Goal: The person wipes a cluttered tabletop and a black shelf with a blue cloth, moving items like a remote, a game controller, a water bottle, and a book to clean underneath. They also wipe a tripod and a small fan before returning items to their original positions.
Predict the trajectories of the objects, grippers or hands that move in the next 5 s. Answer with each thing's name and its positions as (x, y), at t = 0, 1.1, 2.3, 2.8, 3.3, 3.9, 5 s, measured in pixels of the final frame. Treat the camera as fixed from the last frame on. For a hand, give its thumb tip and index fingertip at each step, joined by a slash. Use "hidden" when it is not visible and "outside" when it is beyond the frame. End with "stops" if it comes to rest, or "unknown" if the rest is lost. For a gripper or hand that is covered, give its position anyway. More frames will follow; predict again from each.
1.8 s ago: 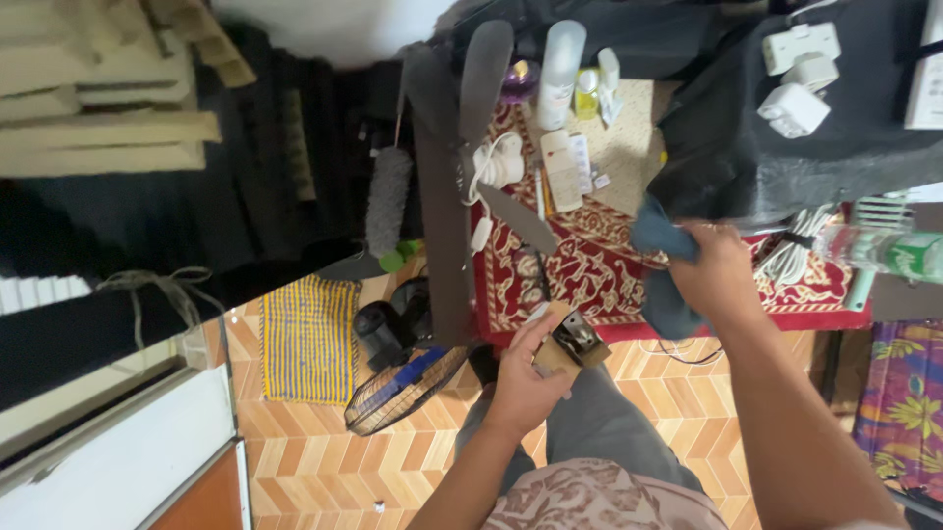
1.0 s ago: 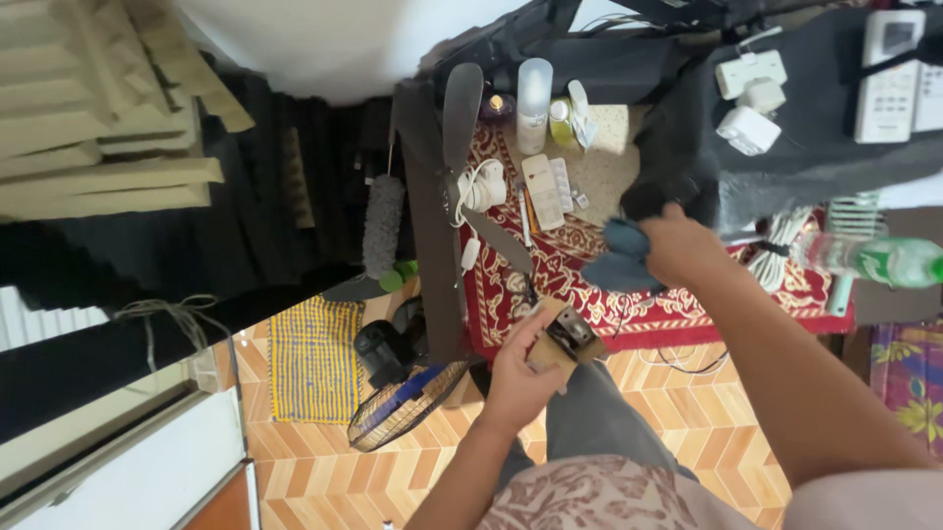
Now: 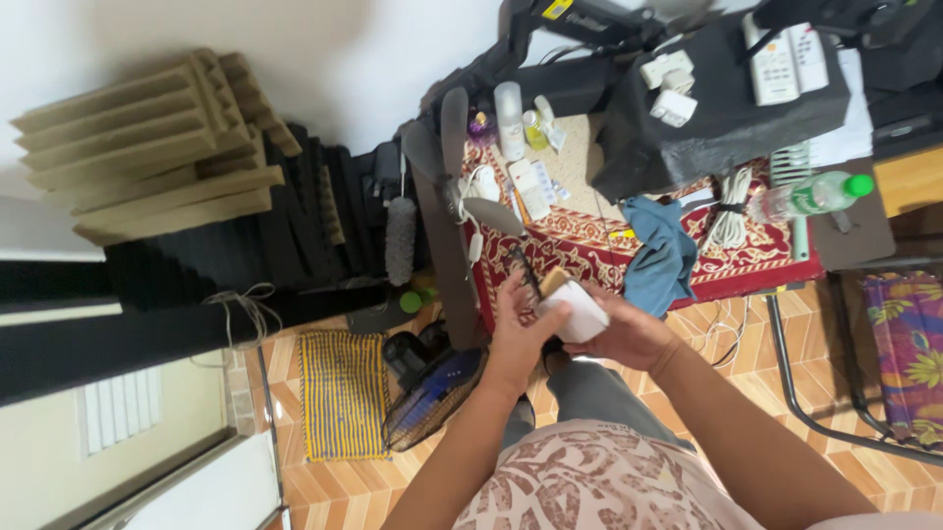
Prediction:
small white cardboard box: (573, 309) (540, 308) (524, 322) (520, 328) (536, 316) (602, 192) (571, 173)
bunch of white chargers: (670, 87) (662, 60) (571, 147) (568, 137) (590, 144) stops
small yellow packet: (622, 234) (622, 234) (622, 234) (622, 234) (622, 234) hidden (602, 204)
left hand: (563, 310)/(524, 268) (548, 321)/(525, 290) (541, 338)/(521, 309) (540, 344)/(519, 314) (556, 331)/(514, 301) (578, 339)/(518, 304) (550, 351)/(525, 334)
right hand: (601, 297)/(565, 284) (638, 80)/(681, 33) (565, 167)/(581, 172) (545, 164)/(564, 161) (551, 359)/(521, 297) (594, 216)/(616, 176) (605, 213)/(610, 204)

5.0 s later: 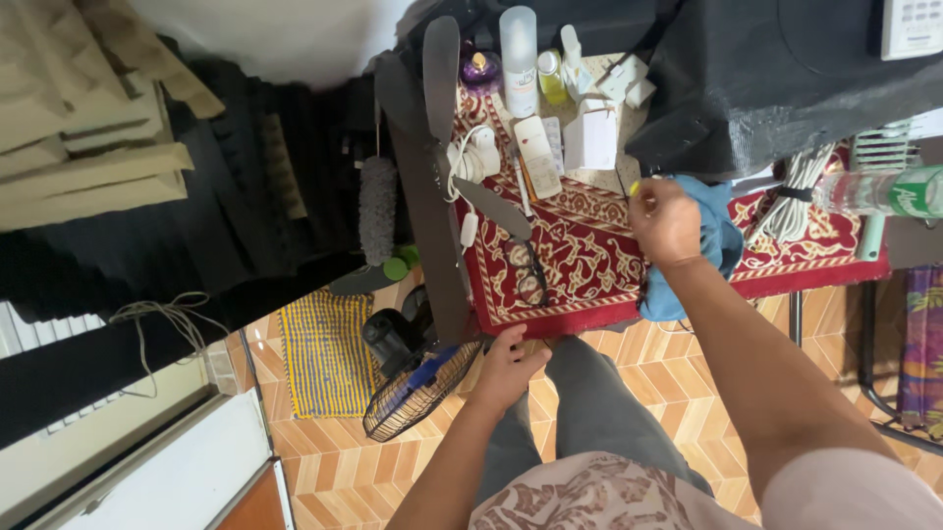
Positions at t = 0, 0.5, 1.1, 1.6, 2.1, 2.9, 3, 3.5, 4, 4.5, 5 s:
blue cloth: (701, 243) (701, 243) (705, 267) (721, 264) (721, 264) (702, 266) (699, 274) (627, 270) (551, 325) (611, 293) (686, 229)
small white cardboard box: (592, 137) (592, 137) (592, 137) (592, 137) (595, 158) (618, 168) (620, 171) (636, 153) stops
small yellow packet: (635, 190) (636, 69) (674, 85) stops
black-framed eyeglasses: (529, 274) (533, 272) (521, 236) (536, 245) stops
left hand: (550, 354)/(524, 326) (578, 342)/(561, 281) (539, 295)/(541, 257) (585, 332)/(586, 301) (613, 174)/(573, 119) (631, 211)/(621, 149) (632, 218)/(625, 154) (592, 375)/(588, 336) (532, 337)/(520, 325) (571, 348)/(552, 332) (560, 342)/(548, 341)
right hand: (637, 200)/(644, 188) (657, 61)/(691, 43) (728, 254)/(750, 232) (595, 236)/(593, 235) (662, 167)/(659, 170) (687, 259)/(716, 241) (695, 278)/(713, 249) (644, 288)/(653, 259) (565, 348)/(558, 318) (634, 300)/(619, 267) (699, 266)/(711, 239)

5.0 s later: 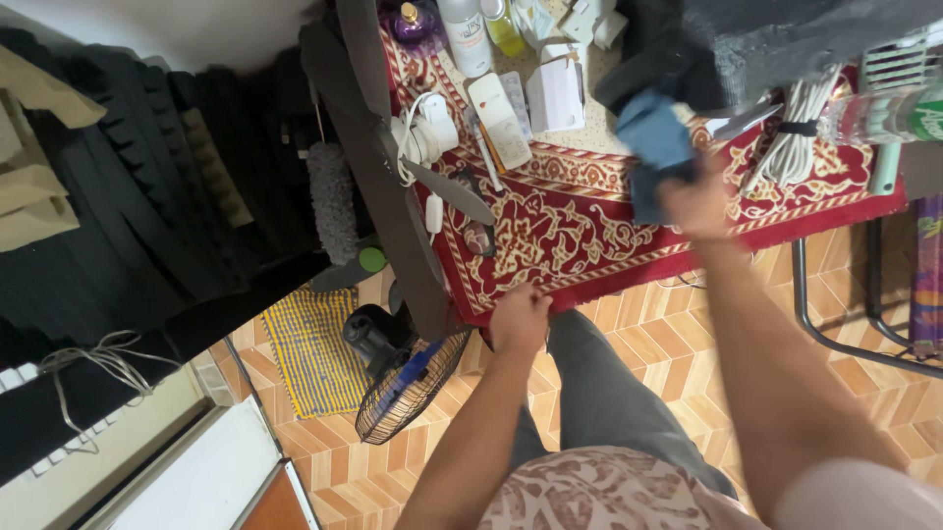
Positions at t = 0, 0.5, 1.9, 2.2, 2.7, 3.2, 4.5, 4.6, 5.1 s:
blue cloth: (656, 150) (606, 192) (839, 242) outside outside outside outside outside outside
left hand: (548, 298)/(537, 300) (450, 349)/(456, 345) (613, 102)/(578, 83) (718, 53)/outside (728, 66)/outside (714, 82)/(725, 6) outside outside outside
right hand: (678, 187)/(686, 155) (614, 214)/(626, 201) (855, 252)/(838, 214) outside outside outside outside outside outside

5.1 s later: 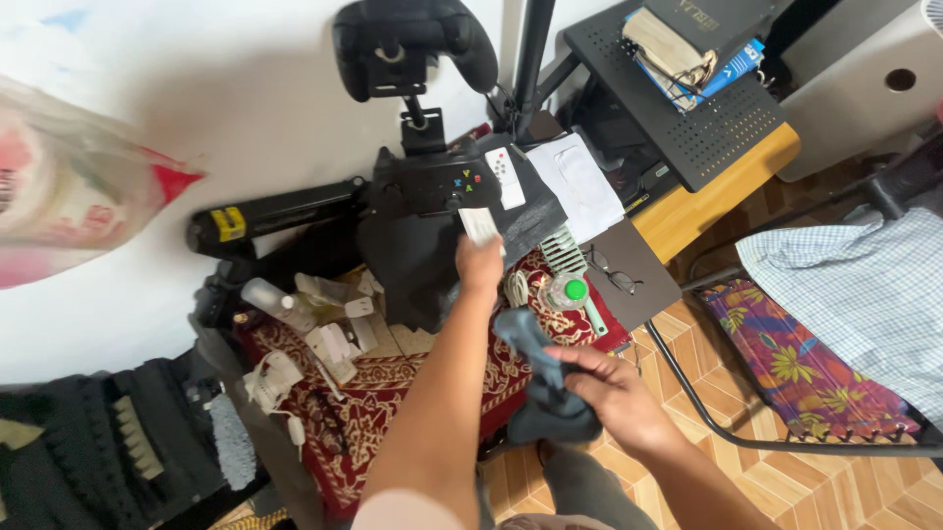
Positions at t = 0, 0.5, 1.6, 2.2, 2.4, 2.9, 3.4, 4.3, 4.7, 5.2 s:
blue cloth: (542, 383) (462, 300) (453, 267) (454, 287) (535, 209) (566, 143) (490, 141) (533, 170) (473, 255) (382, 212)
white remote with screen: (479, 228) (470, 360) (400, 258) (391, 263) (387, 270) (387, 270) (387, 270) (387, 270) (379, 264) (353, 353)
small white remote: (504, 177) (504, 177) (504, 177) (504, 177) (504, 177) (484, 210) (479, 257) (482, 178) stops
left hand: (497, 234)/(482, 236) (485, 383)/(487, 369) (422, 297)/(376, 273) (421, 294)/(362, 274) (480, 272)/(455, 244) (507, 234)/(490, 232) (497, 278)/(459, 248) (445, 253)/(407, 235) (400, 272)/(355, 259) (382, 369)/(343, 360)
right hand: (569, 384)/(544, 358) (476, 335)/(466, 307) (466, 284)/(446, 248) (469, 270)/(459, 247) (570, 205)/(566, 184) (581, 142)/(578, 123) (505, 182)/(490, 149) (519, 203)/(495, 178) (469, 214)/(460, 193) (397, 230)/(394, 190)

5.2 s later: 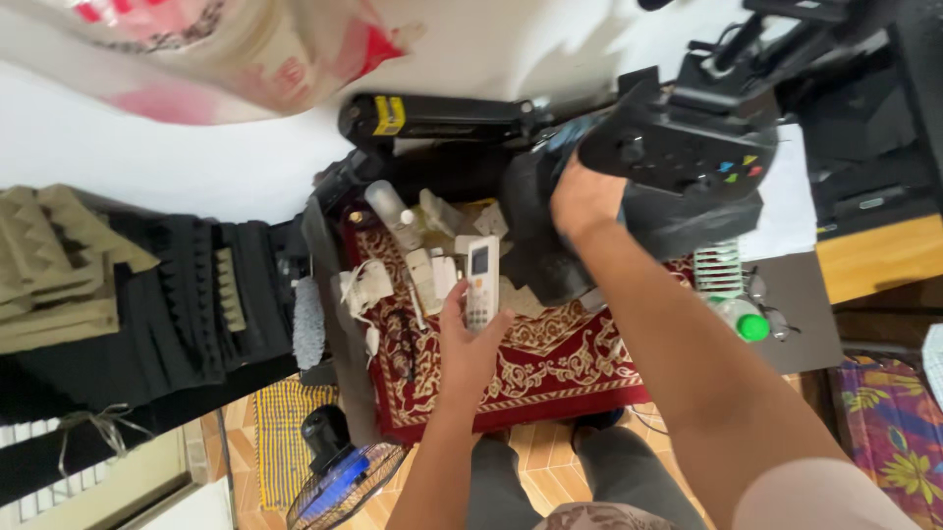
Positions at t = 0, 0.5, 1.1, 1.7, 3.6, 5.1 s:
blue cloth: (567, 143) (566, 314) (748, 343) (769, 137) (579, 218) (352, 129)
white remote with screen: (480, 280) (534, 212) (617, 189) stops
left hand: (508, 313)/(468, 282) (560, 247)/(508, 212) (651, 188)/(528, 104) (673, 183)/(647, 67) (553, 132)/(533, 71) (433, 431)/(422, 402)
right hand: (572, 169)/(593, 124) (573, 320)/(570, 285) (774, 358)/(777, 304) (739, 146)/(820, 78) (627, 167)/(615, 158) (390, 164)/(364, 140)

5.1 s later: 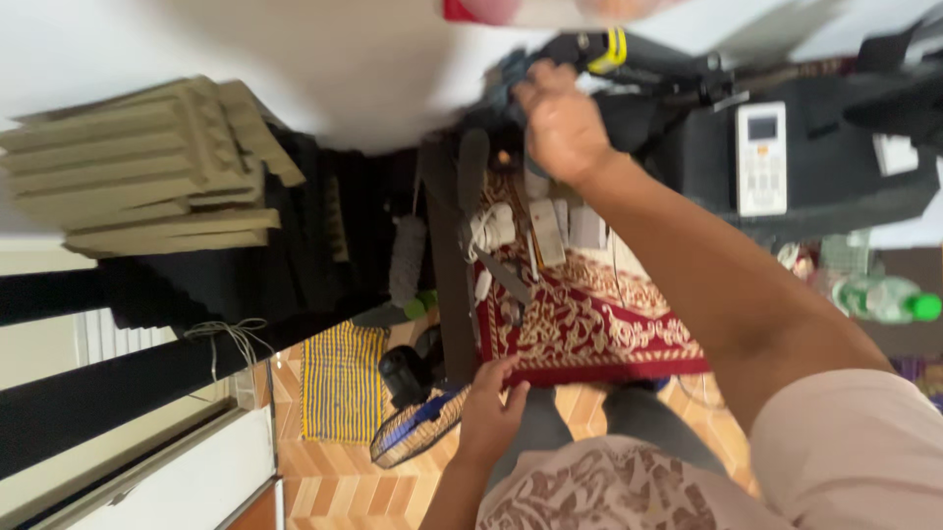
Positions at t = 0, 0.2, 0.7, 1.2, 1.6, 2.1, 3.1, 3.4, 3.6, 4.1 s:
blue cloth: (511, 81) (571, 228) (571, 384) (641, 402) (791, 427) (820, 328) (659, 403) (647, 382) (642, 384) (655, 390)
plastic bottle with green cap: (877, 297) (877, 297) (877, 297) (877, 297) (894, 334) (916, 414) (576, 319) (562, 332) (550, 346) (534, 316)
left hand: (524, 383)/(515, 355) (523, 401)/(514, 373) (532, 422)/(521, 366) (685, 360)/(681, 319) (859, 361)/(884, 309) (857, 425)/(884, 375) (589, 334)/(569, 291) (573, 345)/(560, 303) (560, 363)/(546, 323) (549, 332)/(524, 293)
right hand: (538, 122)/(521, 94) (602, 256)/(593, 247) (577, 407)/(566, 393) (660, 407)/(650, 384) (799, 415)/(804, 413) (853, 352)/(815, 343) (663, 387)/(671, 383) (645, 377)/(654, 370) (640, 380)/(648, 369) (649, 387)/(660, 382)

